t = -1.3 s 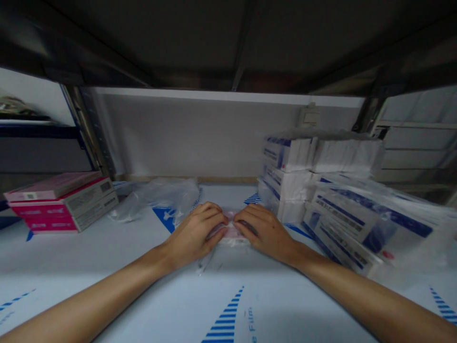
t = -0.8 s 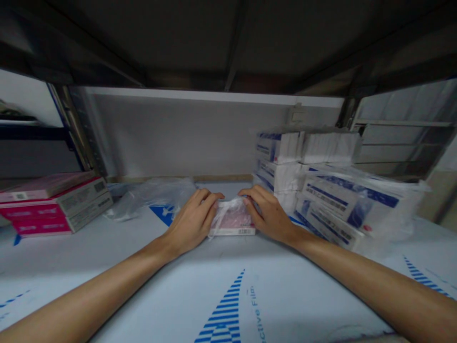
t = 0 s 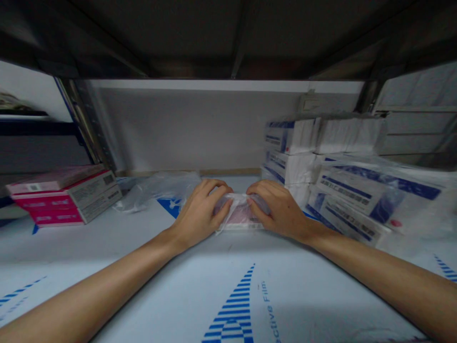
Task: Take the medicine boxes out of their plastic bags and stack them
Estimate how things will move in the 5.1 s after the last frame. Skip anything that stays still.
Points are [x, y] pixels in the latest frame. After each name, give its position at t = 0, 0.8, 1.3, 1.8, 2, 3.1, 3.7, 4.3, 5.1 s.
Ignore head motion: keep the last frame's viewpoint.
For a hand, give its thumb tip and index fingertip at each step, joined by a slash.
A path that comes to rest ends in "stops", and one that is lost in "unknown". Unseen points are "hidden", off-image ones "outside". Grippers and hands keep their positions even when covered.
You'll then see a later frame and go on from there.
clear plastic bag: [239, 212] [244, 212] [248, 204] [250, 211] [247, 220] [248, 201] [250, 201] [252, 210] [244, 212]
left hand: [230, 201]/[234, 195] [234, 208]/[239, 206] [218, 196]/[234, 185] [236, 196]/[240, 200] [242, 217]/[248, 221] [225, 203]/[233, 196] [232, 203]/[233, 205] [241, 234]/[243, 223] [240, 228]/[253, 206]
right hand: [250, 201]/[246, 197] [252, 197]/[251, 199] [269, 181]/[266, 178] [273, 182]/[267, 167] [274, 180]/[268, 168] [268, 183]/[266, 179] [278, 166]/[274, 170] [280, 174]/[268, 169] [251, 194]/[253, 187]

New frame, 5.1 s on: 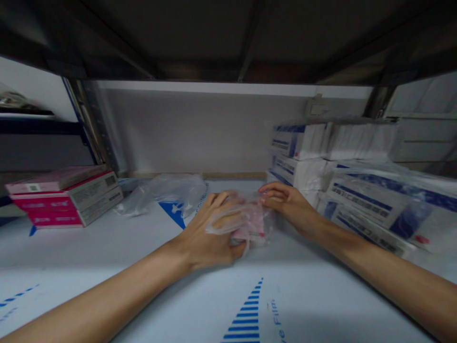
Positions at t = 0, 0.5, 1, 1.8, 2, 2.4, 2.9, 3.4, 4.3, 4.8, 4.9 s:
pale pink medicine box: [246, 226] [243, 211] [194, 167] [100, 136] [31, 133] [24, 173] [28, 174] [51, 172] [59, 171] stops
clear plastic bag: [250, 219] [260, 207] [245, 210] [237, 207] [237, 207] [237, 207] [237, 207] [237, 207] [241, 213] [244, 210] [246, 210]
left hand: [247, 237]/[261, 215] [243, 229]/[253, 189] [202, 151]/[185, 139] [52, 117]/[118, 152] [6, 159]/outside [33, 187]/outside [32, 188]/outside [39, 180]/[28, 168] [197, 192]/[203, 199] [205, 193]/[210, 199] [210, 197]/[214, 192]
right hand: [258, 201]/[260, 193] [262, 201]/[264, 191] [289, 207]/[260, 181] [112, 152]/[82, 124] [39, 141]/[17, 121] [31, 178]/[38, 171] [14, 183]/[29, 156] [70, 185]/[66, 174] [219, 190]/[207, 197] [226, 201]/[209, 197] [227, 198]/[215, 199]

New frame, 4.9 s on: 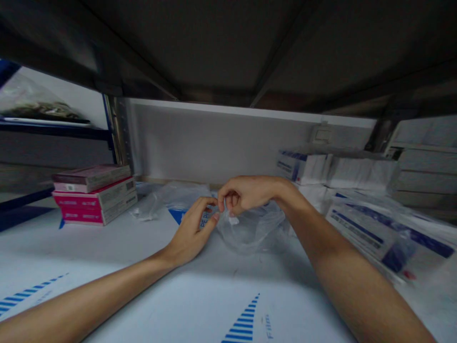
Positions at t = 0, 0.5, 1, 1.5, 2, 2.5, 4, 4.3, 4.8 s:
clear plastic bag: [248, 227] [255, 222] [270, 222] [284, 218] [268, 208] [266, 218] [216, 204] [217, 210] [220, 254]
left hand: [218, 212]/[222, 207] [232, 230]/[227, 226] [228, 221]/[229, 214] [233, 237]/[233, 226] [231, 230]/[223, 202] [225, 217]/[228, 219] unknown
right hand: [232, 215]/[222, 215] [241, 181]/[236, 180] [266, 156]/[261, 153] [275, 149]/[270, 151] [275, 147]/[275, 148] [281, 141]/[283, 140] [254, 218]/[240, 207] [266, 233]/[253, 217] [239, 204]/[229, 179]

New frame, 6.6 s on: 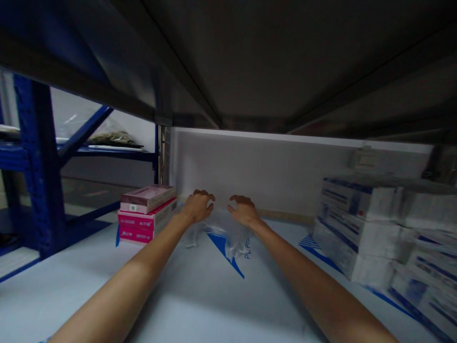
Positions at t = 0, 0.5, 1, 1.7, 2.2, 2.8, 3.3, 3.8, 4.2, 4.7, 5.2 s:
bundle of white and blue medicine boxes: [436, 261] [436, 261] [436, 261] outside outside [371, 286] [371, 286] [393, 288] [392, 289] [362, 280] [366, 287]
clear plastic bag: [439, 261] [439, 261] [439, 261] outside [436, 298] [355, 280] [355, 279] [351, 274] [343, 274] [355, 284] [361, 289]
left hand: [211, 205]/[214, 200] [207, 224]/[206, 216] [241, 216]/[241, 217] [323, 294]/[322, 296] [288, 234]/[291, 228] [321, 292]/[334, 269] [327, 300]/[345, 276] [328, 274]/[317, 275] [315, 265]/[292, 268] [300, 259]/[309, 242] [317, 273]/[304, 236]
right hand: [228, 206]/[229, 199] [214, 223]/[223, 214] [257, 216]/[252, 214] outside [393, 295]/[352, 238] outside unknown

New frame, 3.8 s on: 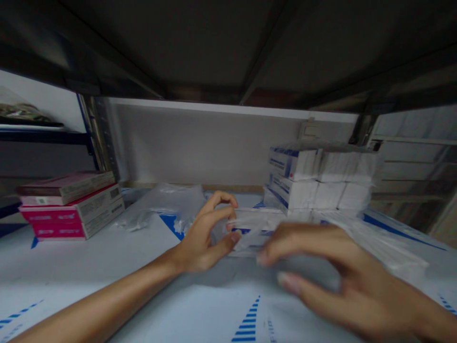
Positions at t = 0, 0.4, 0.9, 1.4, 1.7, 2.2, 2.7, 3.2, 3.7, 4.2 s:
bundle of white and blue medicine boxes: [256, 232] [258, 233] [259, 231] [260, 234] [250, 232] [254, 233] [256, 209] [226, 159] [132, 163] [161, 172]
clear plastic bag: [258, 227] [258, 228] [276, 234] [278, 238] [253, 238] [262, 241] [250, 233] [204, 222] stops
left hand: [241, 231]/[235, 234] [237, 226]/[222, 232] [232, 223]/[244, 207] [243, 232]/[242, 203] [240, 246]/[241, 203] [242, 243]/[240, 205] [241, 237]/[225, 180] [232, 207]/[191, 156] [113, 206]/[121, 191] [161, 216]/[160, 210]

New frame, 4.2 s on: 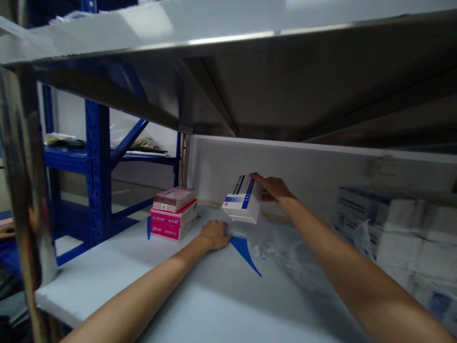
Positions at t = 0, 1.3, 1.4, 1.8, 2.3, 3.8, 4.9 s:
bundle of white and blue medicine boxes: [243, 198] [200, 222] [197, 224] [194, 225] [195, 221] stops
clear plastic bag: [314, 267] [314, 267] [314, 267] [314, 267] [314, 267] [364, 279] [339, 250]
left hand: [231, 236]/[227, 228] [177, 222]/[172, 192] [176, 223]/[173, 194] [178, 234]/[170, 192] [183, 214]/[177, 187] [332, 285]/[334, 280] [324, 248]/[308, 247]

